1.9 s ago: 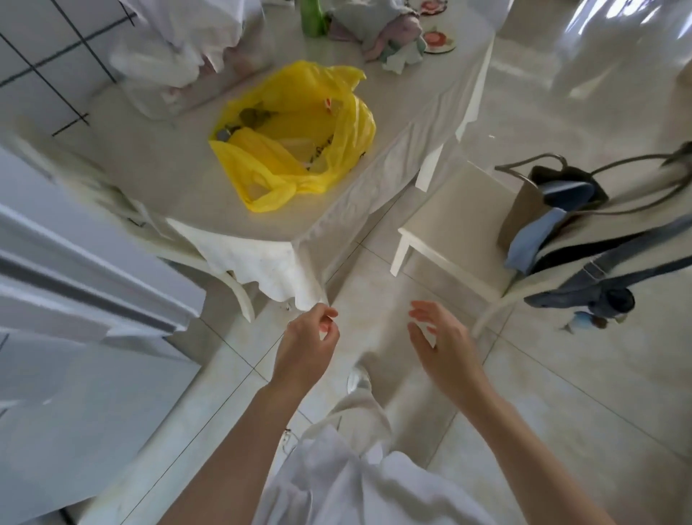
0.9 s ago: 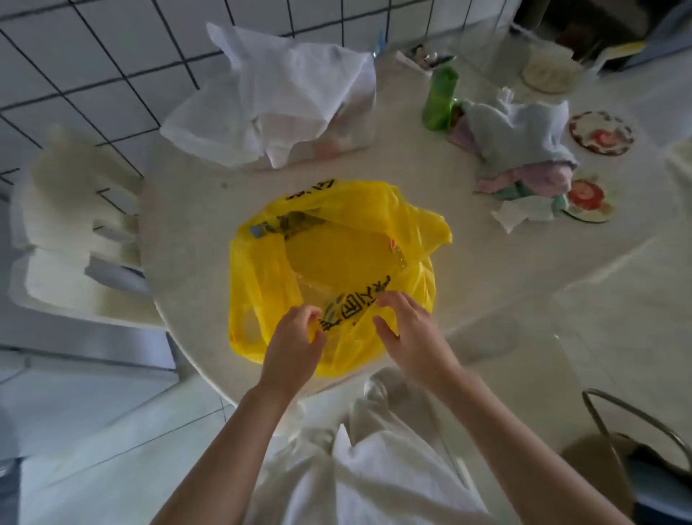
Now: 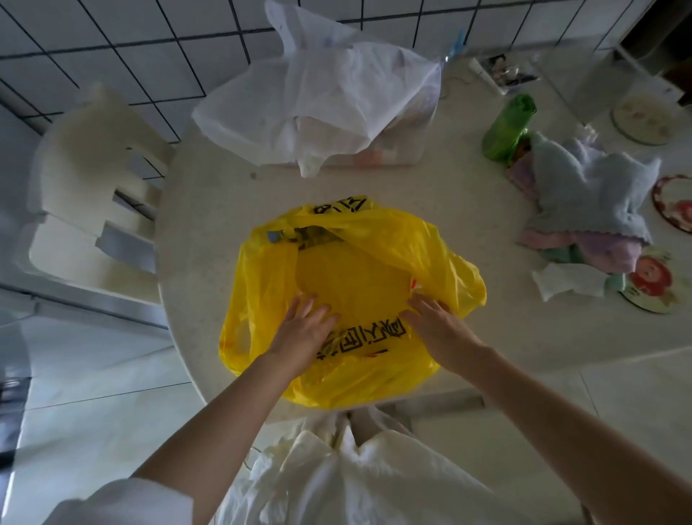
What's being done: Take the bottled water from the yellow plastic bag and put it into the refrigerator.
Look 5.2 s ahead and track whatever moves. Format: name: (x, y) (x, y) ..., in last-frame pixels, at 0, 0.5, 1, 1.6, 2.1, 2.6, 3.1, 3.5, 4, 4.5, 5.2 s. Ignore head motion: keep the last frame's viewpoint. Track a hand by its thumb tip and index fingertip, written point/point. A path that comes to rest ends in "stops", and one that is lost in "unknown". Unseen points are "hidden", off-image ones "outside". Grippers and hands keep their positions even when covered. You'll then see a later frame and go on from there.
red-label water bottle with white cap: hidden hidden (302, 285) (302, 285) (314, 281) (312, 285) (259, 307) (167, 517) outside hidden hidden
red-label water bottle with white cap: (414, 286) (414, 286) (414, 286) (414, 286) (410, 290) (396, 300) (372, 292) (337, 378) outside outside outside
left hand: (313, 332)/(338, 306) (319, 329)/(344, 311) (332, 338)/(355, 329) (344, 338)/(367, 333) (352, 300)/(316, 275) (354, 309)/(321, 289) (340, 309)/(305, 276) (302, 387)/(249, 349) outside outside outside
right hand: (410, 334)/(398, 309) (428, 342)/(404, 323) (414, 364)/(391, 344) (410, 282)/(423, 258) (382, 288)/(433, 280) (379, 306)/(406, 276) (353, 312)/(381, 270) (321, 415)/(346, 332) outside outside outside

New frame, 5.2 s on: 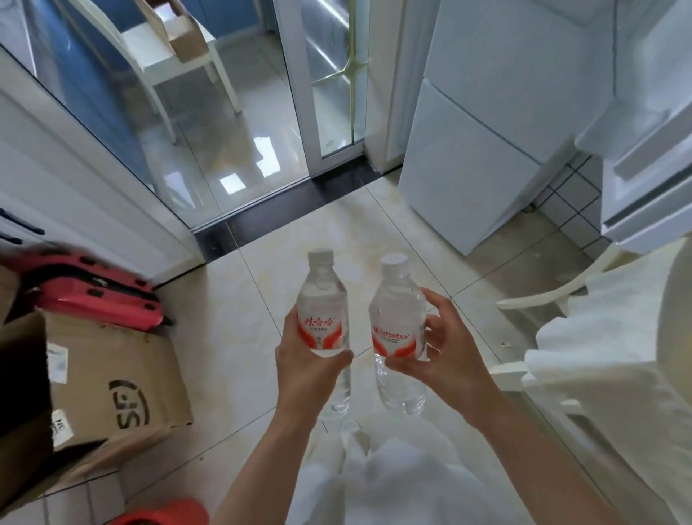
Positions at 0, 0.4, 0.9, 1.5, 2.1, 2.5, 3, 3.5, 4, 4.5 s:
red-label water bottle with white cap: (323, 333) (333, 197) (370, 67) outside outside outside outside outside outside outside
red-label water bottle with white cap: (398, 337) (386, 181) (419, 44) outside outside outside outside outside outside outside
left hand: (356, 355)/(314, 305) (360, 223)/(327, 184) (387, 106)/(369, 61) outside outside outside outside outside outside outside
right hand: (381, 366)/(410, 297) (371, 220)/(398, 162) (401, 84)/(434, 43) outside outside outside outside outside outside outside

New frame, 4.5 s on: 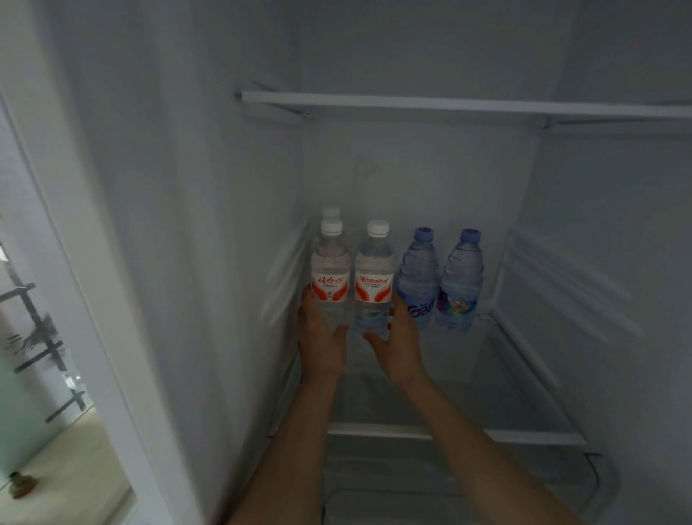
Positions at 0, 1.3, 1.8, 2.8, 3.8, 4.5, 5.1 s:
red-label water bottle with white cap: (331, 285) (324, 310) hidden hidden hidden hidden hidden
red-label water bottle with white cap: (374, 285) (367, 311) hidden hidden hidden hidden hidden
left hand: (345, 326)/(315, 287) outside unknown
right hand: (362, 330)/(383, 299) outside unknown

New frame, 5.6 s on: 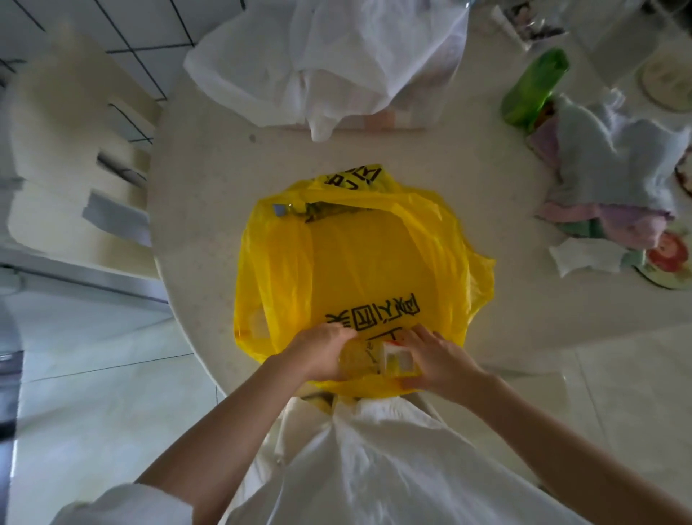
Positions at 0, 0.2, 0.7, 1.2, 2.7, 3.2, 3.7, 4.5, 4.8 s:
yellow plastic bag: (362, 281) (365, 278) (363, 265) (357, 269) (362, 265) stops
red-label water bottle with white cap: (387, 357) (380, 349) (367, 286) (368, 297) (368, 297) (368, 295) (363, 294) (245, 379) outside
clear water bottle with blue cap: (323, 211) (323, 211) (323, 211) (323, 211) (339, 247) (350, 256) (413, 247) (364, 324) (284, 480)
left hand: (357, 375)/(361, 340) (345, 361)/(361, 321) (322, 302)/(342, 261) (327, 253)/(316, 228) (328, 263)/(325, 234) (354, 313)/(355, 270) (359, 306)/(357, 276) (288, 381)/(231, 386) outside
right hand: (395, 387)/(394, 334) (400, 378)/(399, 331) (390, 301)/(388, 263) (380, 237)/(368, 204) (346, 259)/(338, 232) (352, 272)/(357, 246) (412, 271)/(419, 232) (358, 364)/(349, 310) outside/(276, 457)

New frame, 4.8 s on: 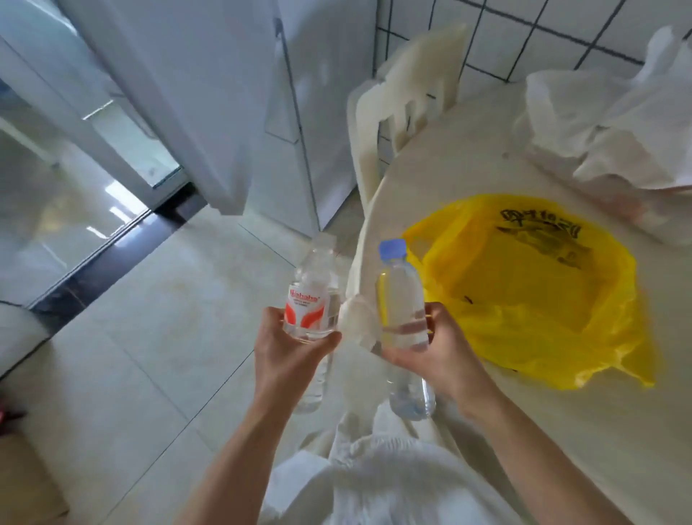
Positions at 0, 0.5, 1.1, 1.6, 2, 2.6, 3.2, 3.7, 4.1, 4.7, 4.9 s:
red-label water bottle with white cap: (310, 319) (86, 446) outside outside outside outside outside outside outside outside outside
clear water bottle with blue cap: (403, 329) (172, 414) (18, 277) outside outside outside outside outside outside outside outside
left hand: (338, 338)/(300, 322) (130, 439)/(72, 452) (29, 324)/outside (4, 200)/outside outside (34, 3)/outside outside outside outside outside outside
right hand: (375, 350)/(408, 313) (163, 443)/(198, 381) (29, 313)/(57, 268) (6, 193)/(33, 159) outside/(5, 103) (29, 14)/outside outside outside outside outside outside

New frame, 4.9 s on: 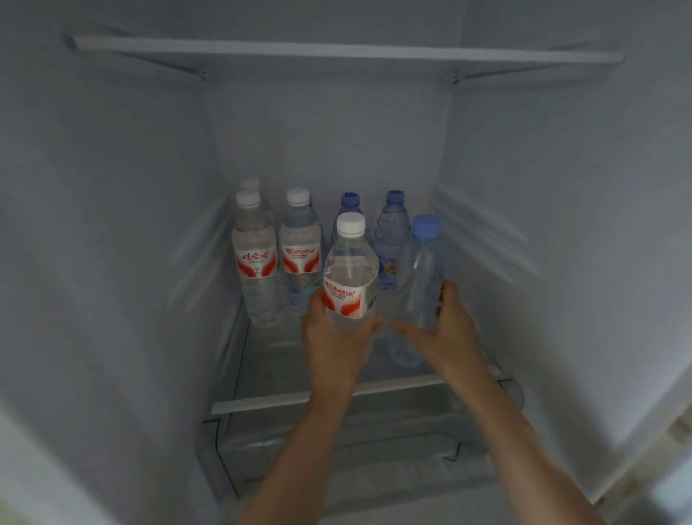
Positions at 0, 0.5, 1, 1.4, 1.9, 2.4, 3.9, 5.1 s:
red-label water bottle with white cap: (349, 291) (358, 273) (354, 254) (354, 255) (355, 253) (355, 253) hidden hidden
clear water bottle with blue cap: (416, 291) (411, 274) (396, 253) (397, 249) (396, 249) (396, 249) hidden hidden
left hand: (383, 319)/(345, 289) (384, 314)/(341, 286) (379, 290)/(334, 273) (377, 291)/(330, 269) (371, 321)/(354, 294) outside/(482, 514) unknown
right hand: (387, 321)/(421, 283) (398, 322)/(412, 292) (391, 292)/(398, 276) (391, 284)/(393, 269) (417, 315)/(425, 292) outside unknown

